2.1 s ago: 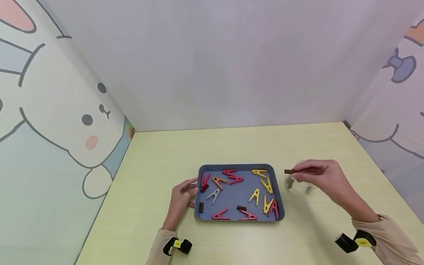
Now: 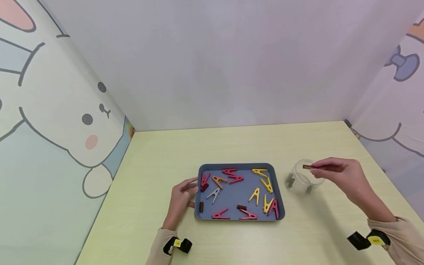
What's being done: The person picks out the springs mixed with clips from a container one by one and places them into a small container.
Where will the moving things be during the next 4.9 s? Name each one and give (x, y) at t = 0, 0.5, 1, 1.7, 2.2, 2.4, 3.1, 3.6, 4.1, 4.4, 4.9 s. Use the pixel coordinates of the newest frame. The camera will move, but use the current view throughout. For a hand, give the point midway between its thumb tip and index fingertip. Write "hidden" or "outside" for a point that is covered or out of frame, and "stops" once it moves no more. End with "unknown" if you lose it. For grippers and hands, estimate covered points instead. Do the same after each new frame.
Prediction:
small brown coil spring: (307, 167) (310, 167) (308, 169) (306, 173) (307, 173) (306, 173) (301, 174) stops
right hand: (318, 171) (320, 171) (317, 171) (313, 173) (313, 173) (314, 172) (314, 171) (311, 173) (304, 176) (300, 178) (294, 181)

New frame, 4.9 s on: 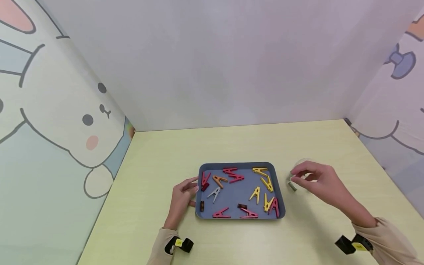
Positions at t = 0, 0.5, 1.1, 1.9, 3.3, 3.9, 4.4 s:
right hand: (294, 179) (288, 181) (280, 184) (272, 187) (260, 195) (257, 198) (255, 201)

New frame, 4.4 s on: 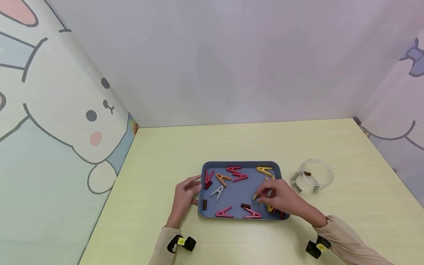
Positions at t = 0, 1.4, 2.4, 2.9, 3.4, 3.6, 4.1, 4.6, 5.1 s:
right hand: (258, 202) (253, 210) (250, 210) stops

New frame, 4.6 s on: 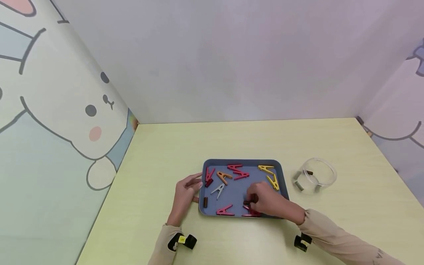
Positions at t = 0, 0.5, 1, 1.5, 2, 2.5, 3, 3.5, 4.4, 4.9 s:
small brown coil spring: (247, 202) (248, 202) (250, 201) (252, 199) (255, 196) (257, 194) (259, 192) (261, 191) (266, 187) (271, 185)
right hand: (251, 206) (251, 205) (253, 205) (256, 202) (258, 200) (260, 197) (263, 197) (266, 195) (271, 191) (277, 189)

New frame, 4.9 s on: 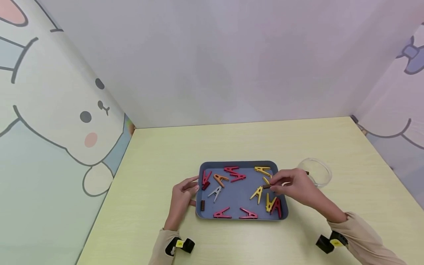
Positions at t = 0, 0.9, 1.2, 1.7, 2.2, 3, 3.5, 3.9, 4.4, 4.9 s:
small brown coil spring: (266, 186) (274, 182) (276, 181) (280, 179) (283, 177) (290, 173) (295, 172) (300, 169) (305, 167) (309, 168)
right hand: (272, 190) (280, 185) (282, 185) (287, 183) (290, 180) (299, 176) (304, 174) (309, 172) (315, 171) (318, 171)

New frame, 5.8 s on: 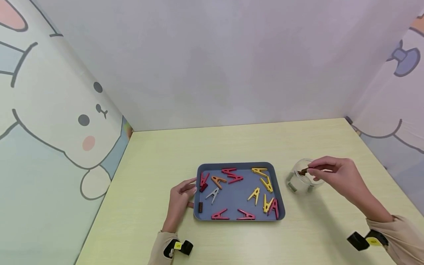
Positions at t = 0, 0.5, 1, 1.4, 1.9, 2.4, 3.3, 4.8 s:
small brown coil spring: (304, 171) (304, 172) (304, 174) (297, 182) hidden hidden hidden hidden
right hand: (313, 171) (311, 172) (310, 173) (311, 172) (310, 171) (308, 172) (291, 175) (267, 178)

